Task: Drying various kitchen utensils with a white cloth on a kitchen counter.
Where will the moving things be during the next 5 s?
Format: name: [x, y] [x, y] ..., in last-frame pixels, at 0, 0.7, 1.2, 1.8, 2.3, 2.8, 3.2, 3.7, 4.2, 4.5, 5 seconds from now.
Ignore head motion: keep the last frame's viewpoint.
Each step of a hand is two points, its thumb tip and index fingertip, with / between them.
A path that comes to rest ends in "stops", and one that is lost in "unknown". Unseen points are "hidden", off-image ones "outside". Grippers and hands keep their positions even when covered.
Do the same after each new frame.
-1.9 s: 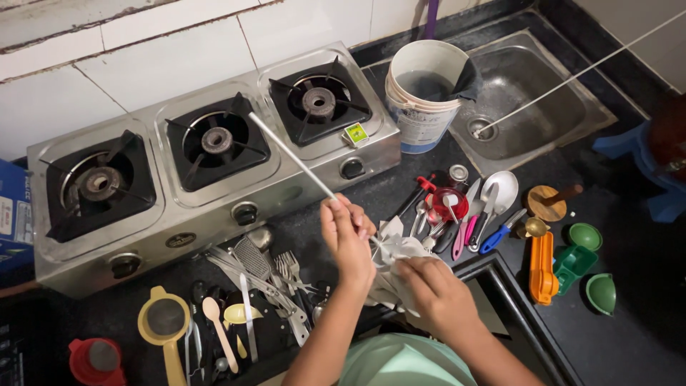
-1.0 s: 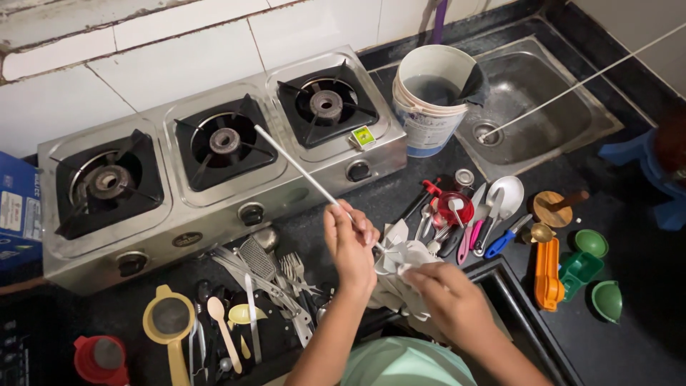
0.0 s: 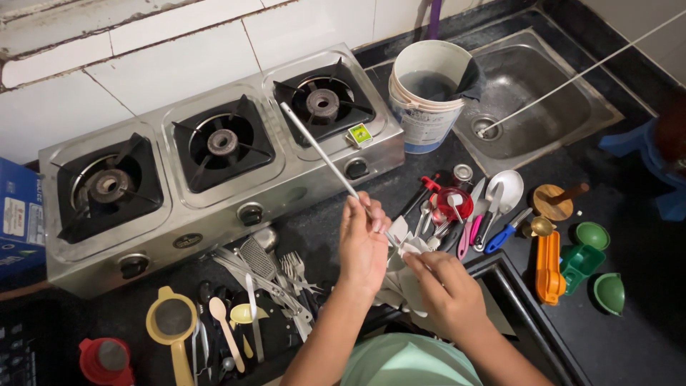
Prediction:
long-handled metal churner whisk: [340, 177] [324, 191] [324, 192] [313, 191] [320, 188] [321, 187] [324, 182] [314, 186] [320, 186] [316, 188] [323, 186]
left hand: [352, 198]/[366, 203] [334, 205]/[347, 211] [334, 206]/[348, 210] [322, 204]/[337, 212] [331, 207]/[346, 215] [337, 205]/[345, 204] [340, 203]/[352, 203] [328, 201]/[340, 202] [334, 205]/[346, 208] [327, 205]/[341, 211] [333, 211]/[350, 224]
right hand: [423, 274]/[409, 251] [423, 298]/[409, 265] [428, 286]/[407, 267] [423, 286]/[407, 266] [420, 279]/[401, 258] [428, 271]/[416, 255] [418, 284]/[400, 259] [429, 284]/[409, 256] [423, 277]/[406, 257] [430, 293]/[409, 272] [420, 288]/[403, 266]

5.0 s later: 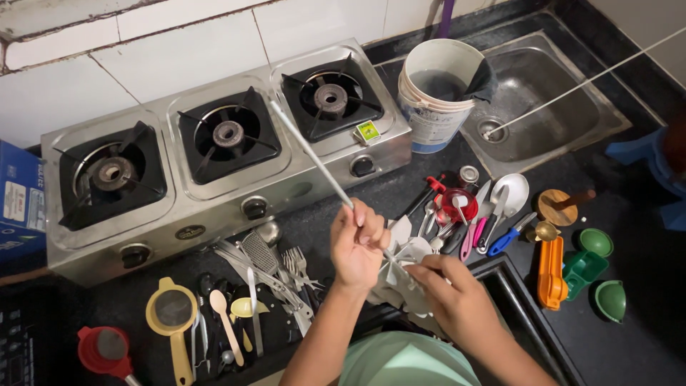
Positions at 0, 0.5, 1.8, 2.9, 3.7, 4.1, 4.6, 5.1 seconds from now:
long-handled metal churner whisk: [333, 182] [336, 185] [354, 172] [330, 182] [322, 184] [330, 184] [350, 219] [357, 220]
white cloth: [406, 281] [406, 281] [422, 283] [409, 282] [410, 278] [414, 282] [419, 282] [413, 283]
left hand: [343, 208]/[359, 222] [347, 211]/[361, 225] [370, 209]/[392, 224] [343, 210]/[366, 224] [341, 214]/[367, 224] [335, 207]/[363, 210] [334, 211]/[349, 216] [343, 211]/[356, 218]
right hand: [427, 290]/[411, 266] [433, 291]/[410, 264] [427, 262]/[430, 252] [431, 280]/[410, 254] [426, 275]/[414, 255] [427, 272]/[417, 256] [433, 273]/[423, 257] [421, 270]/[413, 258]

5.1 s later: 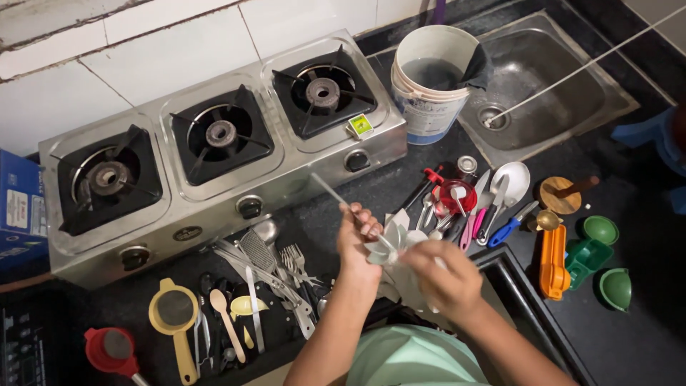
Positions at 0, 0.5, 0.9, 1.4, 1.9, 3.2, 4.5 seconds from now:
long-handled metal churner whisk: [353, 214] [335, 192] [394, 187] [517, 192] [511, 205] [518, 206] [518, 206]
white cloth: [407, 279] [416, 267] [429, 251] [429, 251] [429, 251] [370, 244] [377, 241]
left hand: [339, 206]/[353, 213] [341, 198]/[360, 206] [412, 203]/[421, 203] [467, 230]/[456, 204] [447, 231]/[436, 206] [350, 205]/[346, 203] [378, 236]/[370, 205]
right hand: [416, 265]/[406, 254] [404, 206]/[404, 200] [446, 236]/[441, 217] [520, 228]/[542, 217] [507, 230]/[522, 219] [388, 227]/[385, 200] [418, 199]/[402, 193]

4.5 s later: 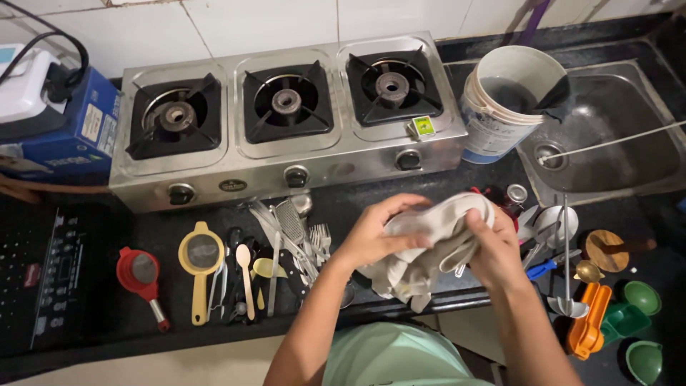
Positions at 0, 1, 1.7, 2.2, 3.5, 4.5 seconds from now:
white cloth: [427, 244] [414, 256] [386, 260] [388, 265] [420, 257] [414, 254]
left hand: [429, 240]/[425, 209] [404, 243]/[403, 240] [343, 262]/[339, 251] [346, 269]/[350, 248] [402, 197]/[415, 182] [388, 190]/[405, 178]
right hand: [475, 214]/[457, 205] [431, 226]/[399, 210] [380, 266]/[375, 237] [393, 261]/[381, 232] [426, 238]/[422, 219] [428, 254]/[413, 236]

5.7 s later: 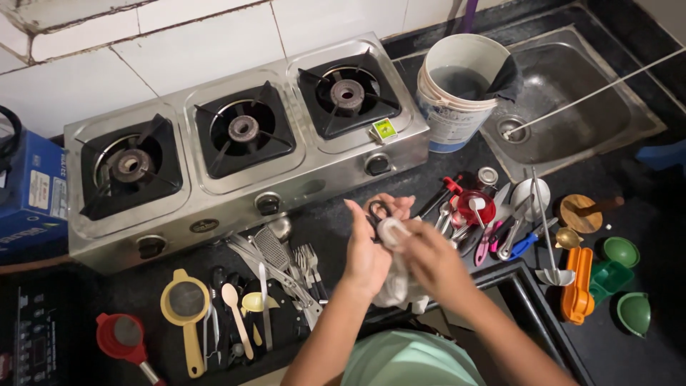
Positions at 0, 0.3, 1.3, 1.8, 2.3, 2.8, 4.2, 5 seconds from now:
white cloth: [397, 268] [400, 276] [412, 260] [410, 266] stops
small black-handled scissors: [382, 222] [371, 231] [395, 236] [396, 240] [392, 234] [385, 230] [389, 238] [390, 231]
left hand: [344, 202]/[385, 201] [328, 205]/[371, 206] [360, 213]/[404, 197] [359, 213]/[408, 209] [355, 204]/[408, 207] [344, 200]/[384, 206] [357, 204]/[412, 186] [359, 198]/[410, 212]
right hand: [407, 257]/[397, 235] [433, 280]/[413, 257] [419, 278]/[402, 258] [422, 284]/[398, 262] [426, 272]/[401, 263] [431, 261]/[417, 239] [404, 248]/[395, 227] [438, 265]/[418, 254]

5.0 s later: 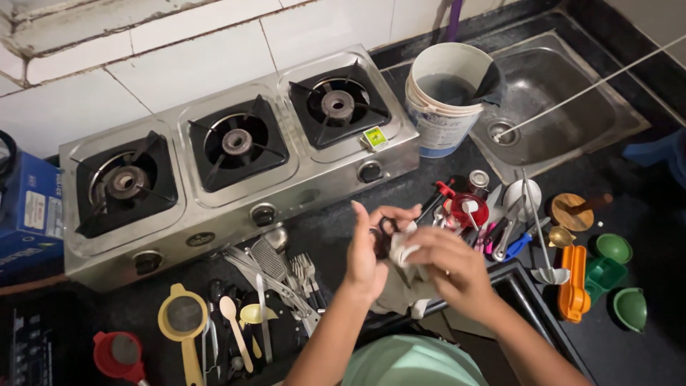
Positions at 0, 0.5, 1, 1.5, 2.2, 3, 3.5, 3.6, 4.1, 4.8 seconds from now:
white cloth: [405, 273] [409, 274] [414, 271] [411, 237] stops
small black-handled scissors: [385, 238] [406, 249] [410, 230] [482, 218] [502, 215] [496, 209] stops
bunch of metal forks: [305, 277] [305, 277] [305, 277] [305, 277] [305, 277] [305, 277] [305, 277] [310, 260] [320, 255] [347, 240]
left hand: [353, 207]/[404, 218] [376, 208]/[420, 218] [386, 198]/[421, 209] [472, 180]/[494, 191] [481, 227]/[483, 209] [326, 273]/[309, 256] [313, 276]/[305, 254] [311, 277]/[304, 255] [320, 265]/[309, 254] [332, 251]/[333, 248]
right hand: [434, 270]/[413, 260] [425, 251]/[411, 239] [445, 270]/[426, 253] [490, 243]/[487, 232] [504, 225]/[509, 220] [354, 280]/[347, 248] [315, 249]/[313, 232] [310, 253]/[308, 236] [319, 249]/[313, 245] [354, 237]/[354, 211]

